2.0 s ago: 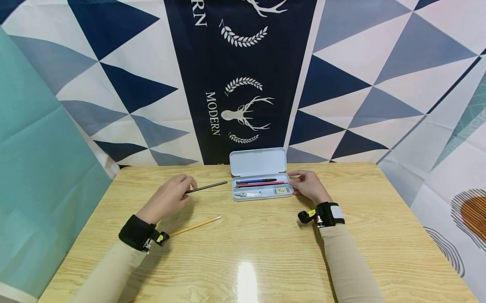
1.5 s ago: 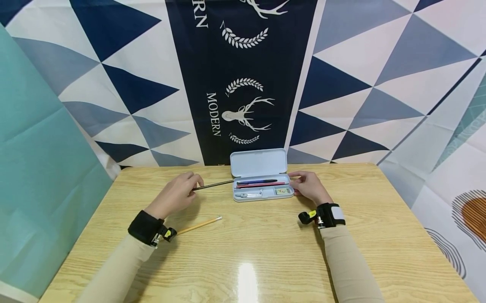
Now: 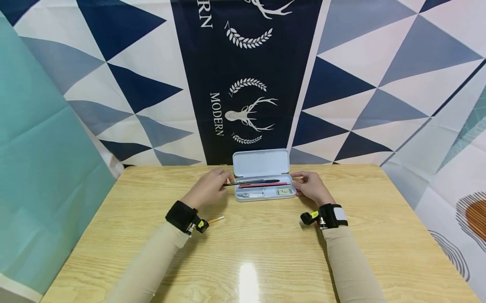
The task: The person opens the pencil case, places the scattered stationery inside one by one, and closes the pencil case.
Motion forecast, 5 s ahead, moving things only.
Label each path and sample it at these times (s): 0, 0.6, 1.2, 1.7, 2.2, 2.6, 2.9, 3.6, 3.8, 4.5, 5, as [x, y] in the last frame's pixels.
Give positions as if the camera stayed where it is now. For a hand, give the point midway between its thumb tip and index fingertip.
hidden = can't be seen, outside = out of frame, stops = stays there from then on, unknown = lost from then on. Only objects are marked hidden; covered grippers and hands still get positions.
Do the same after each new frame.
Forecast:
dark green pencil: [238, 183] [247, 177] [257, 170] [265, 165] [268, 171] [269, 176] [268, 178] [266, 182] stops
left hand: [236, 186] [243, 181] [252, 174] [260, 169] [264, 174] [265, 179] stops

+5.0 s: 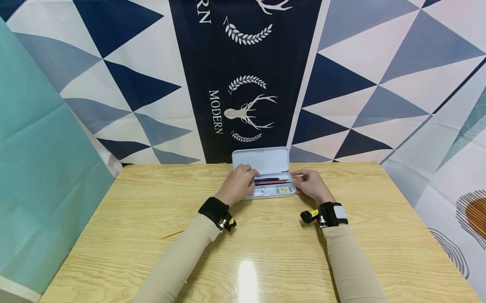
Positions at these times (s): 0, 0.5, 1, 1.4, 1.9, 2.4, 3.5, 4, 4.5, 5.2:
yellow pencil: [178, 232] [178, 232] [178, 232] [178, 232] [178, 232] [178, 232] [178, 232] [178, 232] [178, 232] [194, 226]
left hand: [264, 179] [260, 184] [257, 188] [255, 195] [254, 199] [249, 201] [225, 210] [217, 214] [208, 214] [199, 227]

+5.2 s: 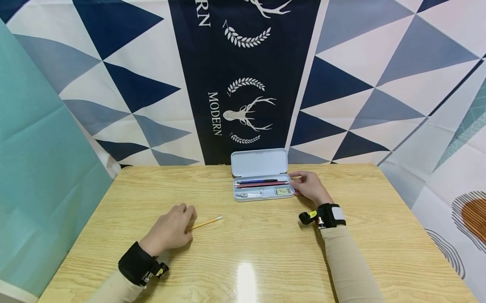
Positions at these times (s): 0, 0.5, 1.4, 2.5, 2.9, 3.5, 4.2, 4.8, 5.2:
yellow pencil: [194, 227] [194, 226] [195, 226] [194, 212] [192, 209] [189, 199] [187, 193] [195, 188] [202, 186]
left hand: [198, 229] [199, 230] [199, 230] [196, 216] [194, 212] [192, 203] [189, 196] [197, 191] [203, 188]

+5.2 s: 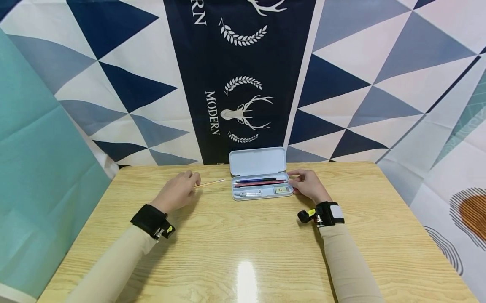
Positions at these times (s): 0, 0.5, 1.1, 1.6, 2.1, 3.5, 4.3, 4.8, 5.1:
yellow pencil: [200, 186] [211, 182] [221, 178] [234, 176] [249, 177] [256, 173] [261, 174] stops
left hand: [202, 188] [211, 184] [222, 181] [234, 178] [247, 178] [255, 172] [259, 176] stops

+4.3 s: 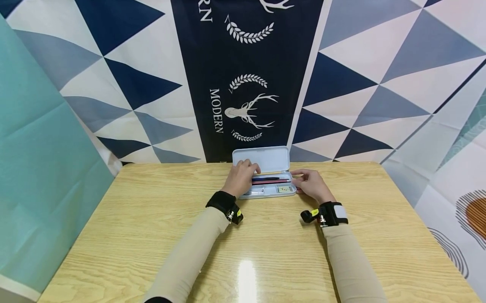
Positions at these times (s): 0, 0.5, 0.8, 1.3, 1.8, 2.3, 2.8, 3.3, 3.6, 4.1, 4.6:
left hand: [262, 175] [265, 177] [263, 177] [263, 176] [265, 177] [267, 177] [266, 176] [263, 171] [259, 172] [242, 173] [242, 176]

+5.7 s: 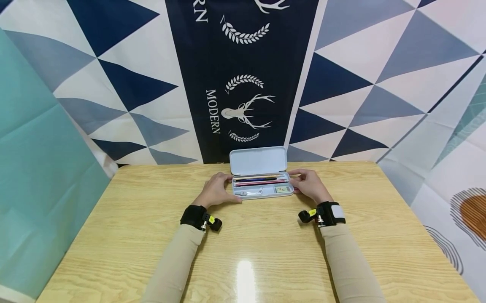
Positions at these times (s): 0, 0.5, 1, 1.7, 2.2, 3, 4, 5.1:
right hand: [297, 177] [297, 177] [297, 175] [293, 151] [292, 148] [273, 176] [271, 190] [272, 191]

